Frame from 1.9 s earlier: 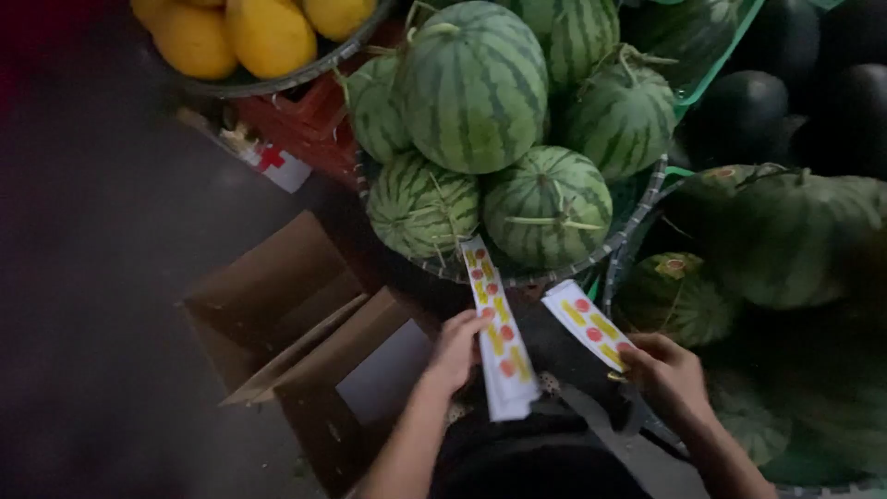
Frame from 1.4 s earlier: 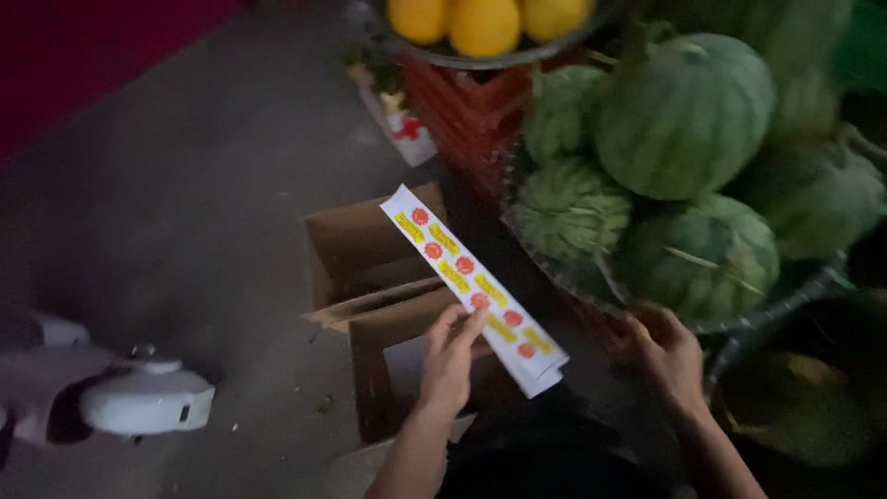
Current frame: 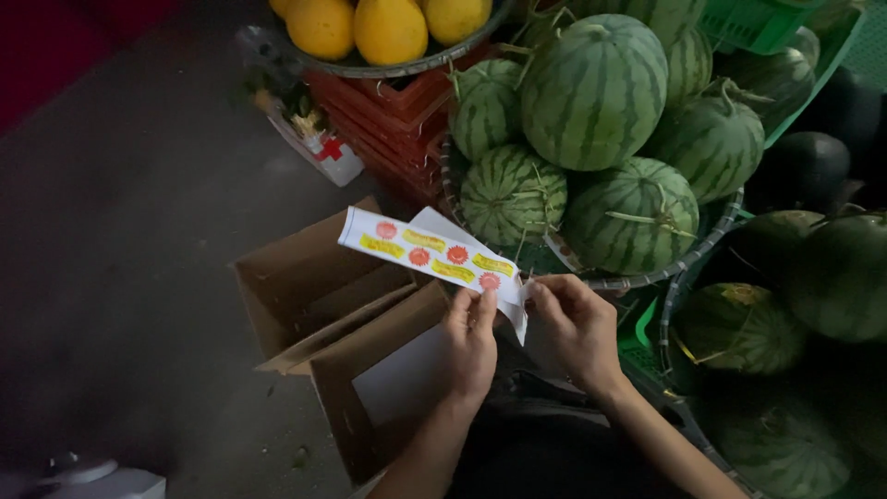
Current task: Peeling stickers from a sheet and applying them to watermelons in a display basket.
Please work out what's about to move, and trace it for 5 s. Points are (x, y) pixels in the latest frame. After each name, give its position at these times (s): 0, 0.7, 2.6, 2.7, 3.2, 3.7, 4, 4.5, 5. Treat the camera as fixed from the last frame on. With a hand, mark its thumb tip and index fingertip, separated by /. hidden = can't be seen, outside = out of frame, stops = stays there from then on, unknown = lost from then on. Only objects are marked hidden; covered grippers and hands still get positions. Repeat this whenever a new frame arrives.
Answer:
white sticker strip: (432, 255) (414, 270) (429, 263) (447, 250) (480, 235) (498, 257) (505, 265) (502, 251) (498, 264)
white sticker strip: (450, 233) (473, 318) (498, 301) (518, 291) (534, 308) (511, 334) (448, 240) (505, 305) (525, 333)
left hand: (493, 284)/(500, 289) (436, 297)/(432, 283) (453, 289)/(442, 275) (468, 273)/(456, 265) (512, 265)/(499, 261) (514, 285)/(506, 275) (515, 289)/(512, 278) (519, 271)/(510, 273) (501, 273)/(500, 278)
right hand: (538, 289)/(529, 286) (630, 266)/(623, 271) (772, 161)/(771, 146) (722, 170)/(737, 147) (521, 268)/(509, 241) (520, 275)/(508, 254) (524, 268)/(514, 259) (526, 266)/(517, 259) (529, 255)/(524, 258)

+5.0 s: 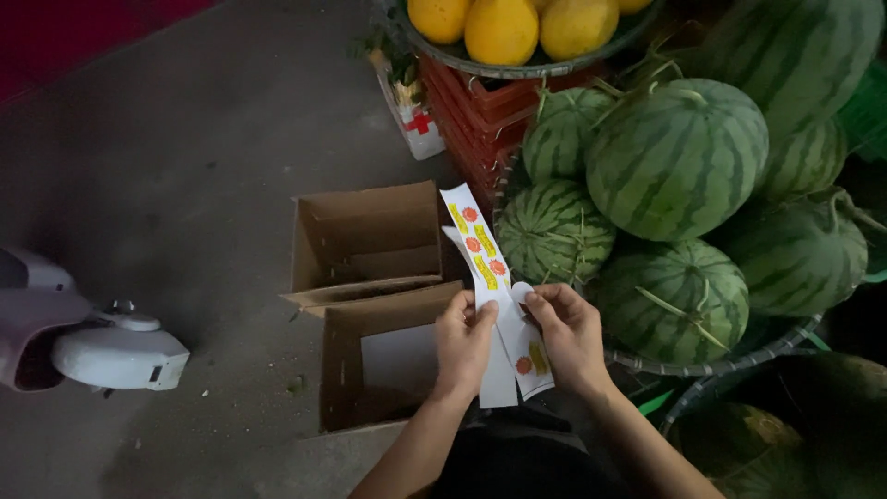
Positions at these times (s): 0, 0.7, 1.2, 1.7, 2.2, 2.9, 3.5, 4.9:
white sticker strip: (496, 292) (437, 295) (455, 286) (474, 277) (495, 268) (482, 310) (482, 299) (475, 295)
white sticker strip: (495, 367) hidden hidden hidden (497, 337) (459, 379) (437, 240) (441, 288)
red and yellow sticker: (523, 292) (881, 209) hidden hidden hidden hidden hidden hidden
left hand: (495, 302)/(494, 306) (447, 310)/(442, 302) unknown
right hand: (527, 296)/(522, 297) (855, 218)/(855, 221) (850, 161)/(861, 180) (823, 165)/(832, 178) (649, 248)/(636, 233) (491, 289)/(481, 283) (511, 277)/(495, 256) outside

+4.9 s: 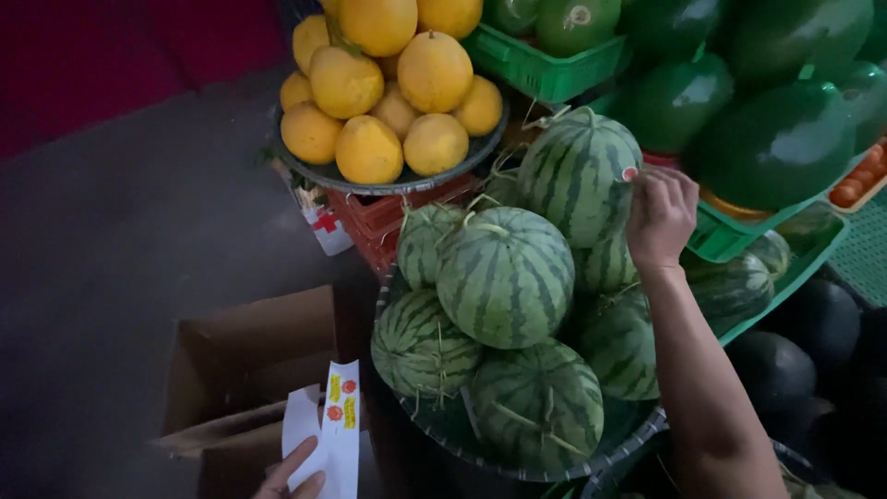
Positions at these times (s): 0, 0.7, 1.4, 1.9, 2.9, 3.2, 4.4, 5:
white sticker strip: (340, 432) (353, 451) (310, 456) (295, 486) (303, 493) (305, 493) outside outside
white sticker strip: (299, 432) (312, 402) outside outside outside outside outside outside
red and yellow sticker: (631, 175) hidden hidden hidden hidden hidden hidden (603, 211)
red and yellow sticker: hidden hidden hidden hidden hidden (275, 459) (268, 486) (359, 397)
left hand: (323, 471)/(313, 438) (334, 451)/(323, 415) (317, 448)/(312, 427) (315, 461)/(314, 438) (310, 468)/(316, 462) (307, 472)/(309, 472) outside outside
right hand: (636, 179)/(634, 178) (588, 226)/(626, 181) (303, 435)/(306, 390) (299, 452)/(292, 427) (304, 455)/(297, 453) (317, 444)/(313, 436) (303, 470)/(302, 463) (393, 395)/(392, 391)

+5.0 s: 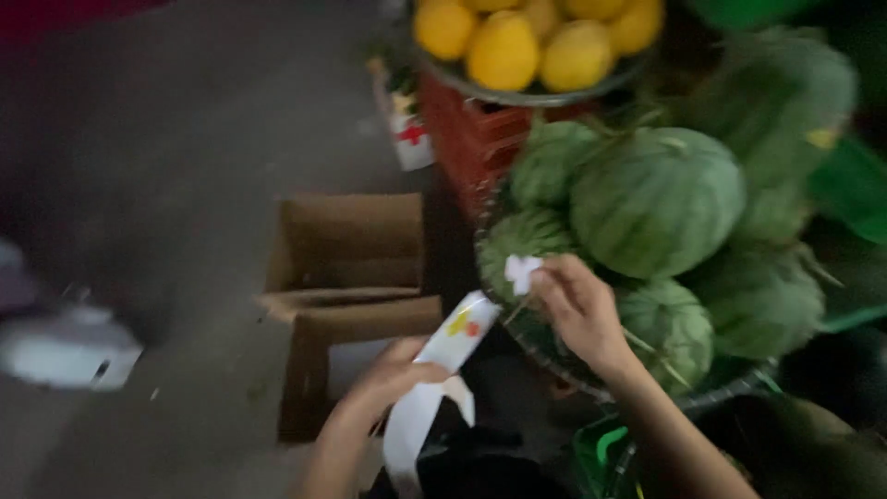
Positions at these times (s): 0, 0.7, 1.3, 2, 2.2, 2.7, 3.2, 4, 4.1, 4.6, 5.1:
white sticker strip: (427, 381) (419, 362) (446, 320) (459, 346) (464, 347) (472, 329) (474, 337) (455, 327) (444, 327) (465, 328) (472, 318)
white sticker strip: (460, 396) (464, 339) (472, 304) (416, 400) (416, 415) (445, 395) (436, 387) (435, 378) (428, 381) (444, 378) (470, 372)
red and yellow sticker: (523, 272) (629, 241) (714, 216) stops
red and yellow sticker: hidden hidden hidden hidden hidden (462, 297) (475, 306) (609, 299) (714, 320) (706, 344) hidden
left hand: (446, 375)/(445, 364) (434, 331)/(432, 320) (463, 322)/(457, 304) (464, 347)/(476, 320) (467, 339)/(476, 318) (472, 315)/(470, 317) (470, 322)/(472, 324) (434, 311)/(431, 307) (425, 314)/(424, 312) (446, 312)/(447, 315) (455, 302)/(452, 301)
right hand: (541, 280)/(538, 278) (684, 245)/(722, 199) (506, 313)/(506, 290) (467, 301)/(465, 299) (485, 297)/(480, 294) (478, 308)/(474, 302) (478, 307)/(477, 303) (619, 320)/(619, 310) (714, 334)/(708, 328) (708, 367)/(702, 360) (670, 369)/(705, 336)

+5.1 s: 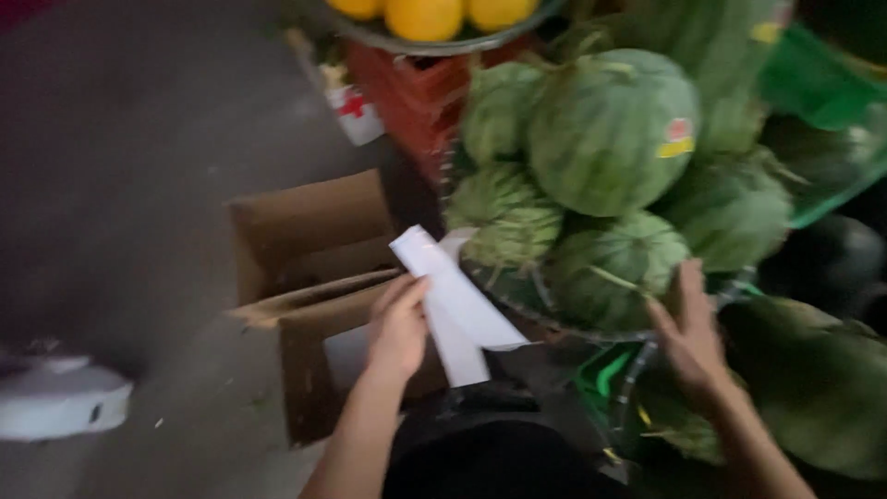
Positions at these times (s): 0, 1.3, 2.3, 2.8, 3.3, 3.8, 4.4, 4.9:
white sticker strip: (450, 294) (395, 287) (362, 308) (347, 302) (355, 308) (357, 315) (375, 341) (364, 343)
red and yellow sticker: hidden hidden hidden hidden (363, 334) (384, 352) (511, 235) (491, 189)
left hand: (429, 282)/(427, 281) (409, 288)/(413, 302) (373, 309)/(375, 320) (363, 308)/(361, 311) (377, 294)/(374, 301) (376, 297)/(371, 305) (367, 316)/(355, 320) (352, 325)/(352, 321)
right hand: (653, 303)/(682, 264) (414, 306)/(430, 285) (380, 314)/(385, 313) (372, 320)/(371, 302) (373, 338)/(362, 319) (371, 342)/(362, 341) (515, 241)/(531, 236) (494, 187)/(503, 170)

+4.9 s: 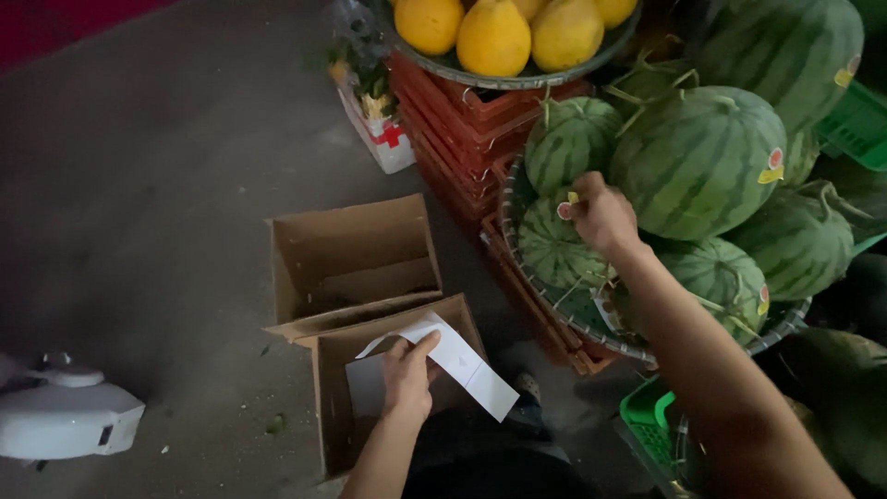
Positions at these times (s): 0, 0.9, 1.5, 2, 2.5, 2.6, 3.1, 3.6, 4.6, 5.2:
white sticker strip: (446, 353) (406, 295) (387, 377) hidden hidden hidden hidden hidden hidden hidden
white sticker strip: hidden (474, 319) (496, 309) (439, 267) (461, 325) (454, 317) (465, 317) (455, 304) (446, 298) (455, 303)
left hand: (436, 335)/(432, 331) (428, 298)/(416, 288) (396, 374)/(396, 383) (360, 282)/(430, 285) (462, 291)/(460, 283) (459, 288)/(457, 280) (434, 275)/(444, 277) (409, 271)/(412, 269) (440, 298)/(438, 287) (451, 308)/(440, 290)
right hand: (575, 205)/(583, 189) (495, 263)/(504, 237) (486, 295)/(488, 289) (469, 314)/(465, 316) (479, 310)/(461, 304) (481, 300)/(470, 283) (455, 299)/(454, 273) (464, 290)/(464, 276) (467, 294)/(461, 289) (476, 299)/(468, 300)

